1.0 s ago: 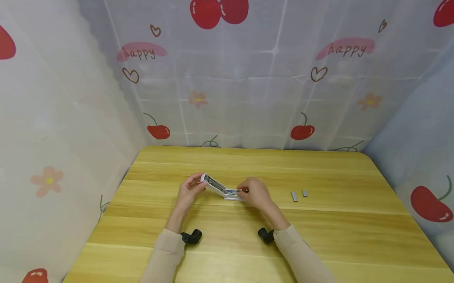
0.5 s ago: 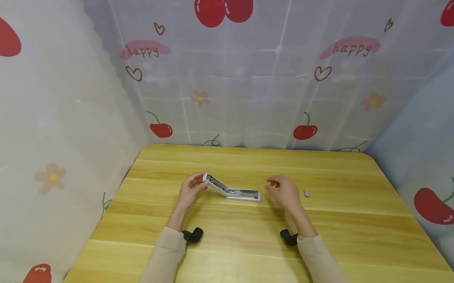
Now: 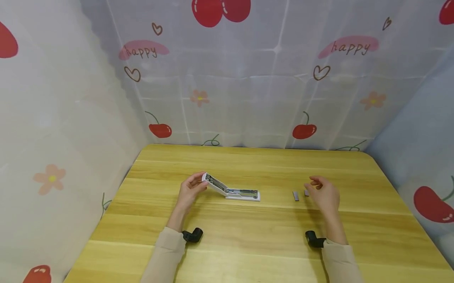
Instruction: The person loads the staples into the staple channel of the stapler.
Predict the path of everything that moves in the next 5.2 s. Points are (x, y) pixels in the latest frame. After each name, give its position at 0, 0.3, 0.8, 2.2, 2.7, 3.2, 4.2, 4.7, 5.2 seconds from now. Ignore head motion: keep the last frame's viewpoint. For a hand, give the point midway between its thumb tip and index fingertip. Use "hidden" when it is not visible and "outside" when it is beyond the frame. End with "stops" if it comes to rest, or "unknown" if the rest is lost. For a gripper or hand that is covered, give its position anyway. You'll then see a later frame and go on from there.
short staple strip: (306, 193) (306, 193) (305, 193) (306, 192) (307, 187) (307, 187) (292, 180) (274, 179) (263, 180)
right hand: (310, 181) (314, 183) (310, 192) (311, 193) (311, 188) (311, 187) (295, 181) (278, 180) (267, 181)

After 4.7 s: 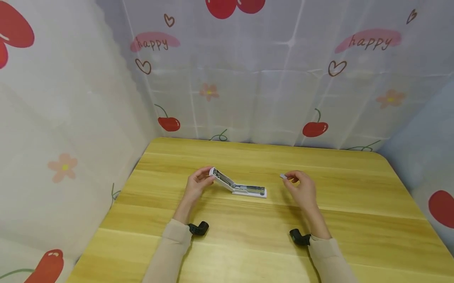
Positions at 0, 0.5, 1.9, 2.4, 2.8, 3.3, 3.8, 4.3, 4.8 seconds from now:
short staple strip: (283, 177) (271, 177) (250, 187) (249, 187) (249, 187) (250, 187) (249, 188) hidden hidden
right hand: (287, 178) (275, 178) (253, 188) (253, 188) (253, 188) (253, 189) (253, 189) (266, 186) (306, 189)

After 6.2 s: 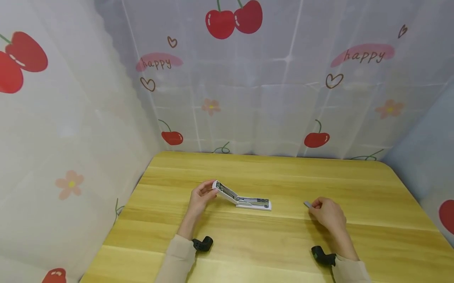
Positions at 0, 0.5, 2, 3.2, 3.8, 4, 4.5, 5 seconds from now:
long staple strip: (308, 204) (307, 204) (300, 192) (272, 195) (265, 197) (263, 199) stops
right hand: (314, 208) (314, 207) (305, 195) (277, 196) (270, 199) stops

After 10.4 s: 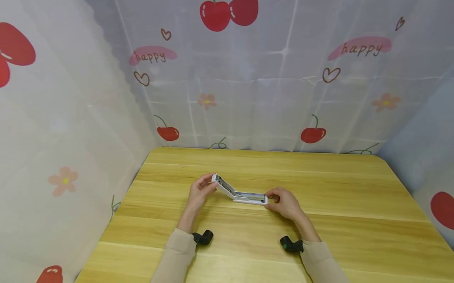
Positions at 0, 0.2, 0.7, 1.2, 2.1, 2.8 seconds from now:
white stapler: (238, 195) (239, 194) (242, 193) (245, 192) (252, 193) (253, 194)
left hand: (218, 179) (221, 177) (231, 176) (243, 177) (264, 186) (267, 192)

